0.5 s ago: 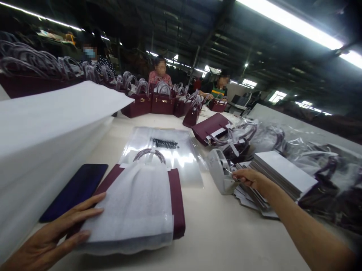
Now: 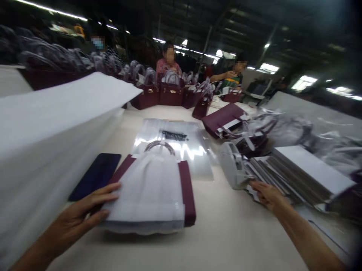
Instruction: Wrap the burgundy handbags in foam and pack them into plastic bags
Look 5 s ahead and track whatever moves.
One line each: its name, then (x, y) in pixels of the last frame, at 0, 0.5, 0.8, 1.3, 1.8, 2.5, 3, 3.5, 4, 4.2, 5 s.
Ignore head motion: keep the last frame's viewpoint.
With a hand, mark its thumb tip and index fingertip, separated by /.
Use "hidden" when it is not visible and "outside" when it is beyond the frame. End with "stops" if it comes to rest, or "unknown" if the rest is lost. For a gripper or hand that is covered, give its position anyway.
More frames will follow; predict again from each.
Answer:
burgundy handbag: hidden (140, 202) (130, 208) (134, 207) (147, 213) (182, 218) (181, 228) (181, 200) stops
white foam wrap: hidden (127, 211) (114, 214) (119, 213) (137, 218) (181, 215) (182, 228) (184, 197) stops
piece of clear tape: (248, 183) (180, 205) (60, 246) (77, 245) (116, 245) (150, 245) (154, 190) (158, 187) stops

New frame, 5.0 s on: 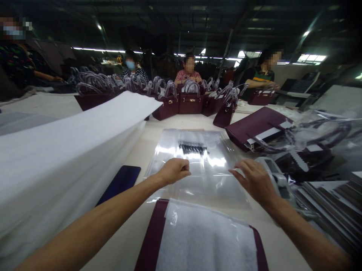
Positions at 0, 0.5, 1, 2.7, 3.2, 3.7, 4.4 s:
clear plastic bag with black logo: (195, 166) (193, 165) (192, 165) (215, 167) (201, 165) (200, 158) (200, 167)
left hand: (190, 174)/(187, 176) (195, 179)/(191, 179) (195, 172)/(194, 175) (198, 173)/(206, 173) (196, 167)/(205, 167) (200, 165)/(204, 162) (160, 176)/(159, 179)
right hand: (229, 173)/(232, 173) (207, 174)/(213, 175) (206, 178)/(201, 177) unknown

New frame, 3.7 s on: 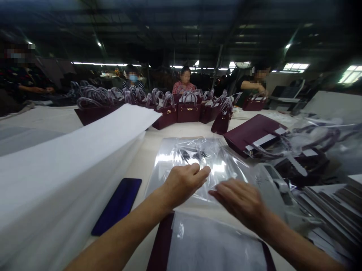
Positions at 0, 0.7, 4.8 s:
burgundy handbag: (212, 247) (212, 247) outside
white foam wrap: (216, 247) (216, 247) outside
clear plastic bag with black logo: (201, 172) (200, 179) (220, 242)
left hand: (202, 180)/(206, 176) (161, 193)/(160, 195) outside/(172, 253)
right hand: (203, 197)/(205, 194) (248, 205)/(250, 204) unknown

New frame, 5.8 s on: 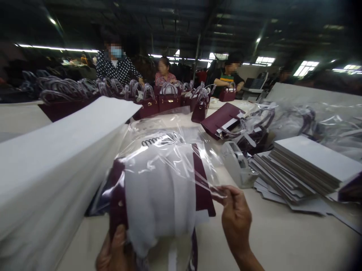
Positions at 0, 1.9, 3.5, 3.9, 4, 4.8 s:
burgundy handbag: (161, 194) (184, 172) stops
white foam wrap: (161, 196) (187, 169) stops
clear plastic bag with black logo: (163, 162) (172, 165) stops
white and brown cardboard sheet: (318, 156) (318, 156) (307, 153) (316, 163) (316, 163) (275, 189)
right hand: (228, 201)/(223, 196) (309, 160)/(310, 160) (295, 150)/(289, 153) (306, 191)/(302, 158) (318, 192)/(306, 167) (282, 236)/(278, 212)

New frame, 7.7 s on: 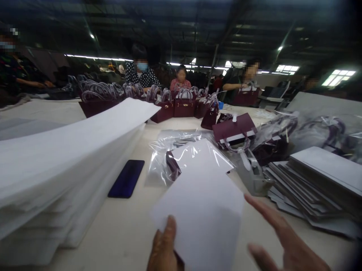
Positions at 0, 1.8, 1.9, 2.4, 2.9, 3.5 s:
burgundy handbag: (184, 162) (196, 168) (195, 165) (195, 158) (194, 152) (181, 132)
white foam wrap: hidden hidden (214, 180) (209, 157) (206, 155) (183, 134)
clear plastic bag with black logo: (184, 154) (189, 158) (189, 158) (191, 155) (189, 153) (182, 163)
white and brown cardboard sheet: (201, 157) (200, 160) (198, 156) (195, 144) (194, 142) hidden
white and brown cardboard sheet: hidden hidden (267, 249) (235, 211) (200, 178) hidden

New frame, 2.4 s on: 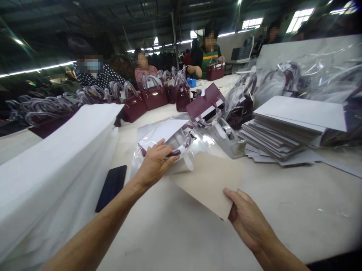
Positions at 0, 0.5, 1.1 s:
burgundy handbag: (165, 147) (163, 142) (141, 125)
white foam wrap: (176, 141) (173, 139) (135, 125)
clear plastic bag with black logo: (164, 145) (161, 142) (156, 155)
white and brown cardboard sheet: (208, 182) (176, 163) hidden
left hand: (177, 157)/(178, 156) (174, 153)/(175, 155) (112, 93)/(118, 101)
right hand: (223, 187)/(218, 185) (175, 160)/(170, 162) (179, 116)/(179, 121)

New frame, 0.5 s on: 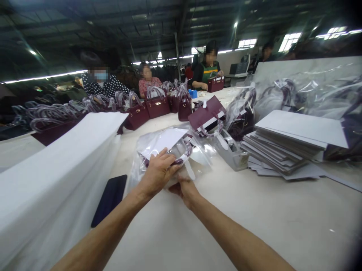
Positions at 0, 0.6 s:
burgundy handbag: (167, 152) (146, 136)
white foam wrap: (178, 151) (143, 137)
clear plastic bag with black logo: (165, 153) (159, 166)
left hand: (179, 165)/(180, 166) (124, 107)/(128, 114)
right hand: (179, 172)/(173, 173) (185, 129)/(185, 133)

